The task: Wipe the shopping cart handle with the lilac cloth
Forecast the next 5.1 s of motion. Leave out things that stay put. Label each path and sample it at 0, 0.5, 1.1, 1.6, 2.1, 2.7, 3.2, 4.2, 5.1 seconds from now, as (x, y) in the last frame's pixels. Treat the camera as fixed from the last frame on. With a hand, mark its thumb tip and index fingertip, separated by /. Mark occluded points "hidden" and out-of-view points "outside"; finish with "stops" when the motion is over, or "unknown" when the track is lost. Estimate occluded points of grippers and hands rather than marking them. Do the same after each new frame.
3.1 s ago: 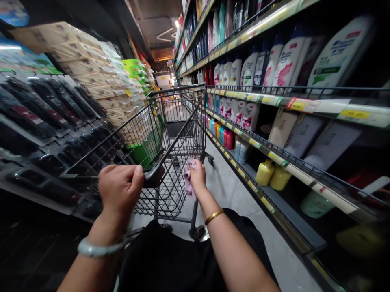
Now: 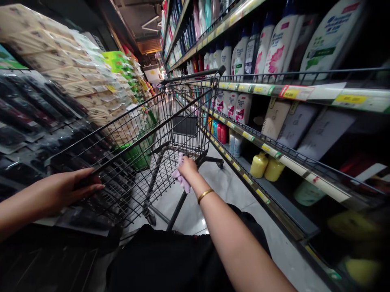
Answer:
black wire shopping cart: (152, 152) (150, 152) (156, 149) (154, 152) (155, 149) (157, 152) (155, 154) (159, 149) (159, 154)
lilac cloth: (182, 175) (176, 167) (173, 161) (176, 145) (169, 161) (181, 149) (184, 169) (184, 162) (192, 146)
right hand: (180, 166)/(181, 160) (177, 161)/(178, 155) (174, 154)/(177, 150) (179, 149)/(180, 140) (176, 166)/(169, 160) (190, 148)/(183, 145) (189, 168)/(183, 167) (187, 163)/(183, 164) (202, 145)/(192, 145)

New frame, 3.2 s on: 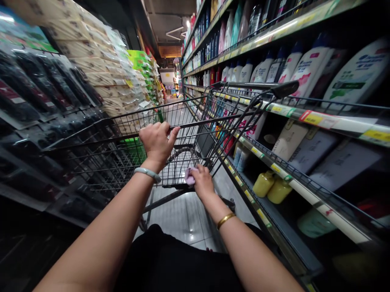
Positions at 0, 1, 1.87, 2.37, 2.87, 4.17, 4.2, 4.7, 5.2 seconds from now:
black wire shopping cart: (168, 156) (173, 151) (172, 157) (167, 161) (150, 156) (113, 171) (113, 171) (104, 175) (108, 183)
lilac cloth: (190, 175) (192, 168) (207, 155) (223, 146) (266, 113) (259, 100) (264, 93) (301, 95) hidden
left hand: (180, 128)/(169, 134) (175, 125)/(167, 135) (157, 124)/(154, 139) (149, 129)/(150, 144) (222, 119)/(210, 139) (205, 134)/(195, 156) (204, 134)/(195, 157) (195, 142)/(186, 168) (194, 149)/(182, 175)
right hand: (196, 175)/(189, 173) (195, 170)/(191, 170) (217, 155)/(208, 153) (225, 152)/(218, 148) (270, 118)/(268, 110) (271, 101)/(264, 91) (275, 97)/(269, 89) (305, 86)/(286, 96) unknown

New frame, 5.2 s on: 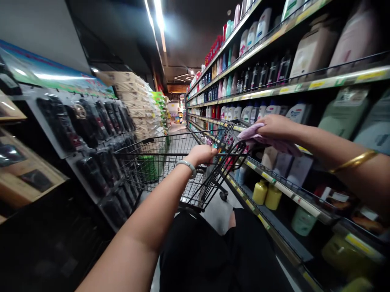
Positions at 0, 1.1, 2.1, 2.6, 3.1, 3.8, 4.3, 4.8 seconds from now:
black wire shopping cart: (177, 166) (194, 156) (198, 161) (202, 161) (192, 169) (192, 174) (189, 172) (183, 170)
lilac cloth: hidden (239, 128) (210, 145) (199, 143) (216, 140) (196, 152) (190, 121) (207, 140)
left hand: (216, 151)/(210, 164) (233, 133)/(229, 142) (180, 137)/(186, 148) (188, 142)/(185, 128) (183, 144)/(181, 143) (171, 145)/(170, 155) (167, 147)/(162, 157) (152, 150)/(152, 160)

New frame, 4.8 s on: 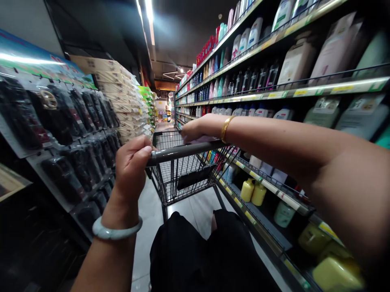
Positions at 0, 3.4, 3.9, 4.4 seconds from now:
lilac cloth: (204, 140) (229, 138) (229, 137) (211, 136)
right hand: (184, 142)/(185, 139) (212, 123)/(218, 129) (211, 126)/(220, 130) (210, 147)/(196, 128)

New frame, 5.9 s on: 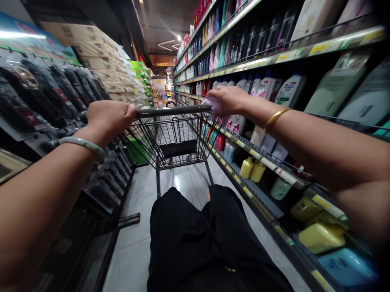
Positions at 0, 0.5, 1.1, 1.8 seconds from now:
black wire shopping cart: (175, 138) (174, 136) (172, 137) (163, 136)
left hand: (134, 107)/(125, 116) (129, 106)/(121, 115) (118, 104)/(121, 110) (188, 99)/(179, 113)
right hand: (209, 119)/(205, 100) (205, 103)/(210, 98) (197, 101)/(199, 95) (205, 96)/(206, 96)

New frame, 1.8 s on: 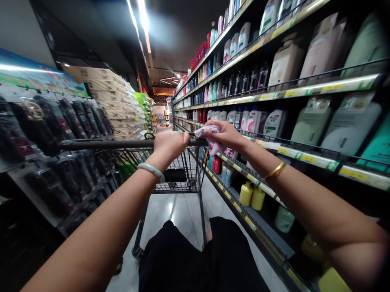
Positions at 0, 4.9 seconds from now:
lilac cloth: (210, 136) (181, 189)
right hand: (202, 131)/(203, 129) (185, 176)/(183, 179)

